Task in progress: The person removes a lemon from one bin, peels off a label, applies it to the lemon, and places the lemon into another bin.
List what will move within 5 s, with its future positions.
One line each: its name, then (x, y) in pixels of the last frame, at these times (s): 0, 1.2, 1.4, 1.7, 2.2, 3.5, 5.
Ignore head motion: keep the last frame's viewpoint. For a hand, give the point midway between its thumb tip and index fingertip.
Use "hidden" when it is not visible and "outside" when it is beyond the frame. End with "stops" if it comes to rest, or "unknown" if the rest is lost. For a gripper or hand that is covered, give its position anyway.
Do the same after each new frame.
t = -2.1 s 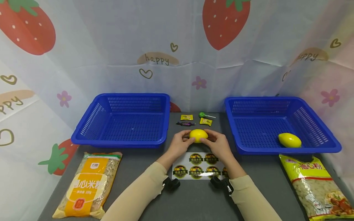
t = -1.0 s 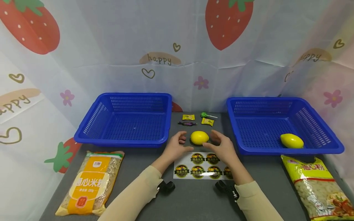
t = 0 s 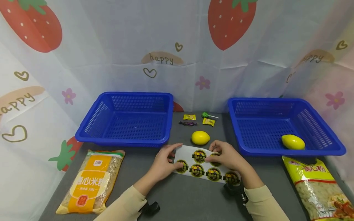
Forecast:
yellow lemon: (200, 138) (200, 138) (200, 138) (200, 138) (200, 138) (199, 138) (196, 155)
round black and gold label: (181, 166) (183, 168) (183, 167) (184, 163) (185, 163) (184, 158) (185, 155)
left hand: (181, 152) (178, 163) (178, 162) (180, 159) (181, 158) (183, 152) (184, 150)
right hand: (204, 153) (204, 153) (203, 154) (202, 154) (201, 152) (192, 135) (192, 147)

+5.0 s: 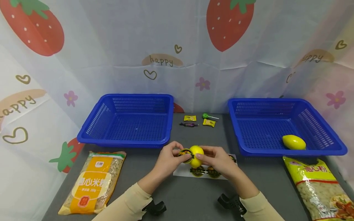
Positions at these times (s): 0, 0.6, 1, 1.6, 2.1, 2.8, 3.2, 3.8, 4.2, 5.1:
round black and gold label: (186, 155) (186, 155) (188, 157) (189, 157) (190, 154) (191, 153) (192, 153) (194, 153) (195, 153) (198, 154)

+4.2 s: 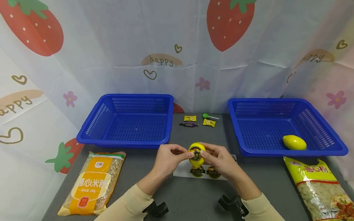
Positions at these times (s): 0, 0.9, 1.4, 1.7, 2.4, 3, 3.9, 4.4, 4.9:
yellow lemon: (197, 154) (199, 154) (199, 153) (200, 152) (201, 153) (202, 153) (204, 152) (206, 152) (209, 150)
round black and gold label: (195, 153) (198, 155) (198, 153) (200, 152) (201, 151) (203, 151) (205, 151) (207, 151) (211, 148)
left hand: (188, 150) (188, 151) (186, 149) (191, 146) (194, 145) (195, 146) (197, 145) (199, 145) (202, 142)
right hand: (195, 145) (196, 145) (196, 143) (198, 141) (200, 139) (229, 126) (275, 122) (309, 126) (320, 138)

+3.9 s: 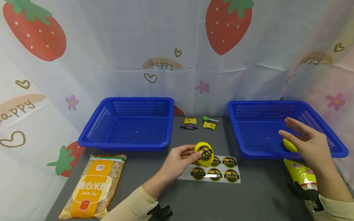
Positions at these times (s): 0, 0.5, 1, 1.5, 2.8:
yellow lemon: (204, 154) (206, 154) (209, 152) (227, 143) (273, 123)
round black and gold label: (205, 153) (208, 153) (211, 150) (230, 138) hidden
left hand: (197, 148) (199, 148) (202, 145) (220, 137) (233, 135)
right hand: (274, 124) (309, 128) (321, 140) (324, 142) (319, 140)

